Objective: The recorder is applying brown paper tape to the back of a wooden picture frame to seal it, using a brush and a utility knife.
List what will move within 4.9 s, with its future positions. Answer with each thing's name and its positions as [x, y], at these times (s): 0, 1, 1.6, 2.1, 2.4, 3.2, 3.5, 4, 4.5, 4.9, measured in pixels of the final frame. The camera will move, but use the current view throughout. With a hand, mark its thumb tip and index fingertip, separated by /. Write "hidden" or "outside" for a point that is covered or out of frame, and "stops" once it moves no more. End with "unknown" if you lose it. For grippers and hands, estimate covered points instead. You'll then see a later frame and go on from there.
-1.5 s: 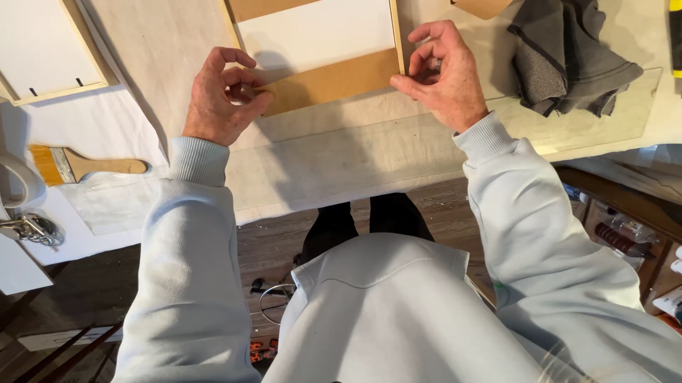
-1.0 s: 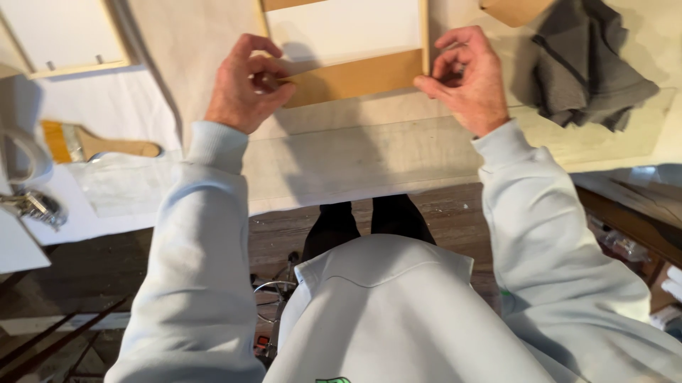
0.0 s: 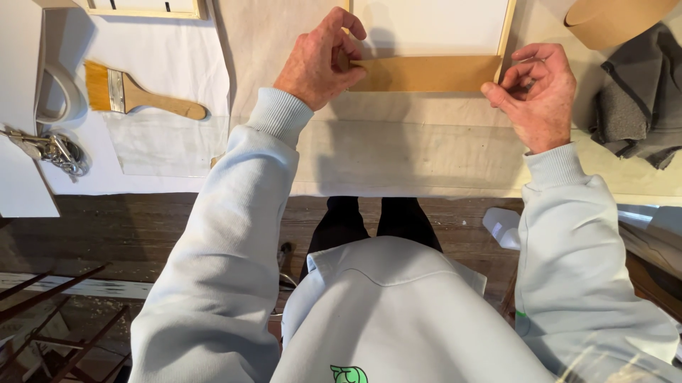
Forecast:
strip of brown paper tape: [426, 73] [420, 69] [420, 66] [425, 62] [417, 61] [417, 61] [418, 59] [424, 59] [431, 59] [430, 63]
left hand: [356, 75]/[358, 39] [356, 84]/[343, 34] [357, 109]/[357, 81] [362, 114]/[363, 78] [354, 217]/[352, 210] [385, 128]/[358, 78] [386, 118]/[357, 71] [384, 115]/[358, 74] stops
right hand: [487, 92]/[518, 57] [488, 86]/[523, 51] [456, 113]/[450, 98] [444, 120]/[442, 91] [504, 201]/[492, 201] [468, 118]/[475, 88] [468, 116]/[479, 87] [489, 83]/[491, 72] [490, 71]/[491, 70] [470, 74]/[470, 74]

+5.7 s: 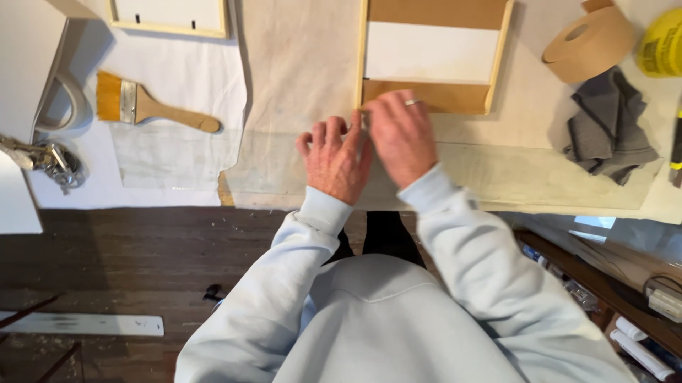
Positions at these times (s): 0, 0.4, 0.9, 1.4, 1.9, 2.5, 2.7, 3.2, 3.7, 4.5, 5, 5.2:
strip of brown paper tape: [429, 98] [424, 96] [424, 99] [424, 96] [428, 102] [430, 105] [417, 103] [425, 103] [419, 99] [452, 99] [462, 97] [471, 94]
left hand: [366, 139]/[358, 111] [355, 109]/[352, 112] [358, 109]/[361, 109] [356, 109]/[358, 111] [356, 112]/[356, 112] [356, 111]/[351, 115] [351, 118]/[347, 100] [358, 113]/[351, 100] [352, 115]/[349, 115] [353, 116]/[355, 113] stops
right hand: [374, 112]/[366, 110] [409, 116]/[407, 112] [438, 121]/[436, 109] [399, 117]/[392, 106] [471, 124]/[471, 113] [376, 122]/[370, 106] [394, 126]/[388, 107] [366, 128]/[361, 112] [395, 127]/[389, 115] [452, 127]/[451, 115] [471, 123]/[478, 117] [470, 122]/[478, 116]

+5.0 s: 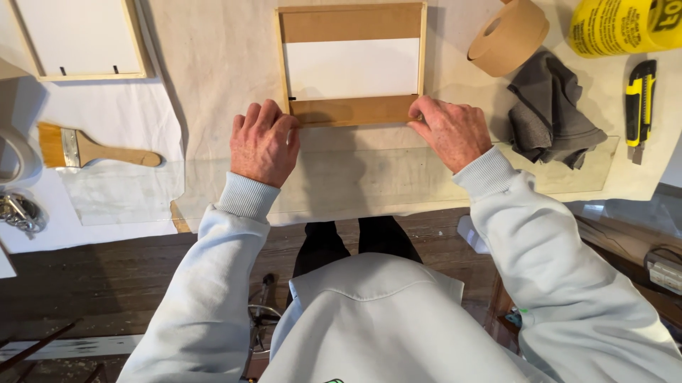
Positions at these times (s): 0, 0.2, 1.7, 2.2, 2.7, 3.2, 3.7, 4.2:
strip of brown paper tape: [354, 111] [354, 110] [326, 119] stops
dark gray cloth: [550, 112] [550, 112] [354, 116] [352, 117] [359, 110] [363, 113] [364, 118] [342, 134]
left hand: [293, 127]/[292, 125] [293, 126]/[291, 123] [325, 164]/[306, 133] [325, 167]/[304, 133] [322, 165]/[303, 133] [322, 166]/[303, 131] [313, 167]/[291, 134] [285, 154]/[277, 123]
right hand: [414, 121]/[419, 114] [411, 120]/[417, 114] [315, 127]/[288, 116] [304, 124]/[280, 121] [304, 119]/[284, 106] [311, 122]/[285, 113] [327, 128]/[303, 121] [319, 129]/[315, 131]

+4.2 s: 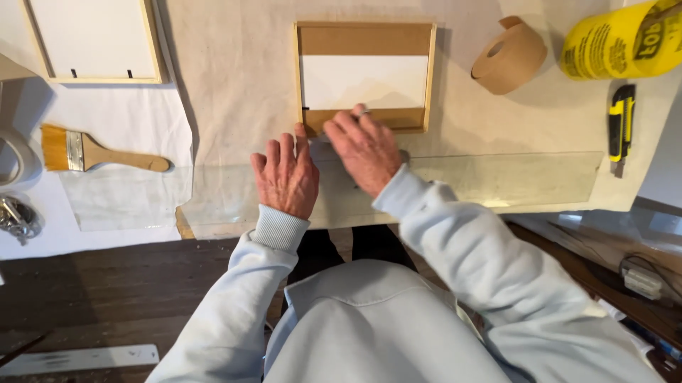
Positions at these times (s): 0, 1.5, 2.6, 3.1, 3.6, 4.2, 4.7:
wooden picture frame with brown-taped back: [364, 78] [364, 78] [347, 64] [375, 35] [354, 49] stops
strip of brown paper tape: [368, 121] [368, 121] [342, 108] [410, 45] [391, 56] stops
dark gray cloth: [357, 136] [446, 135] [541, 113] stops
roll of brown paper tape: [508, 59] [508, 59] [508, 59] [508, 59] [498, 49] [390, 145] [387, 135]
left hand: [305, 155]/[300, 123] [331, 166]/[304, 126] [364, 126]/[345, 116] [373, 61]/[345, 40] [499, 78]/[488, 19] [359, 160]/[350, 116] [301, 119]/[307, 133]
right hand: [339, 131]/[335, 132] [427, 125]/[412, 104] [357, 49]/outside [419, 132]/[443, 78] [473, 141]/[478, 117] [377, 180]/[395, 133] [367, 159]/[395, 115]

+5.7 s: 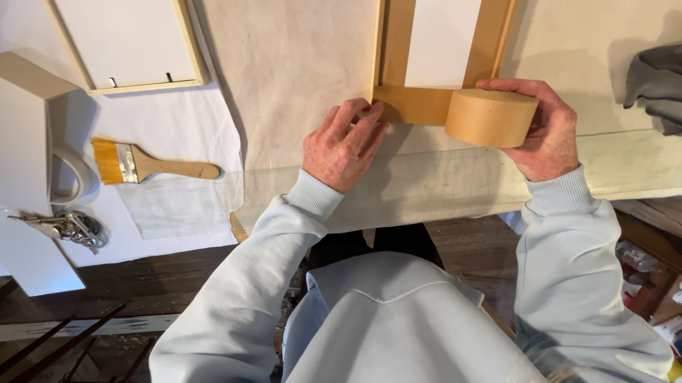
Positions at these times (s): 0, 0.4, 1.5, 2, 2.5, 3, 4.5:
roll of brown paper tape: [490, 117] [494, 118] [500, 119] [499, 118] [505, 122] [570, 116] [536, 110]
right hand: [475, 140]/[500, 90] [476, 140]/[502, 91] [479, 143]/[505, 93] [477, 144]/[504, 93] [503, 133]/[518, 95] [550, 131]/[583, 90] [537, 129]/[560, 85]

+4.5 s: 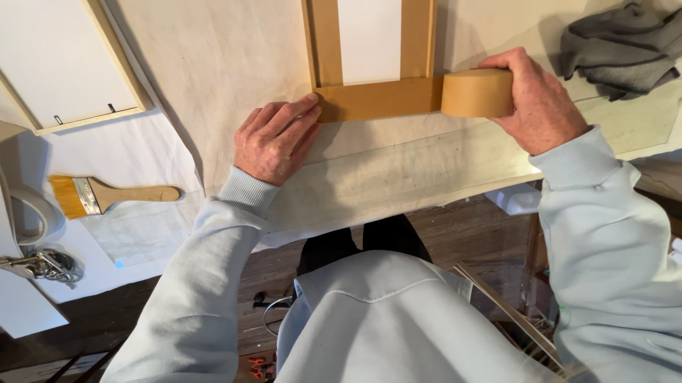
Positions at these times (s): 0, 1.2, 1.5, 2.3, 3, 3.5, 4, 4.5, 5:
roll of brown paper tape: [477, 94] [471, 111] [478, 108] [530, 77] [530, 64] stops
left hand: [313, 117]/[315, 107] [409, 108]/[416, 88] [404, 140]/[404, 108] [491, 202]/[485, 189] [491, 131]/[476, 116] [489, 120]/[478, 116] [502, 137]/[497, 134] [527, 143]/[533, 140] [514, 149]/[519, 146]
right hand: [484, 113]/[495, 67] [471, 129]/[472, 82] [488, 121]/[497, 78] [571, 148]/[576, 123] [511, 129]/[516, 108] [518, 131]/[523, 114] [539, 124]/[547, 125] [549, 143]/[553, 138] [544, 144]/[549, 140]

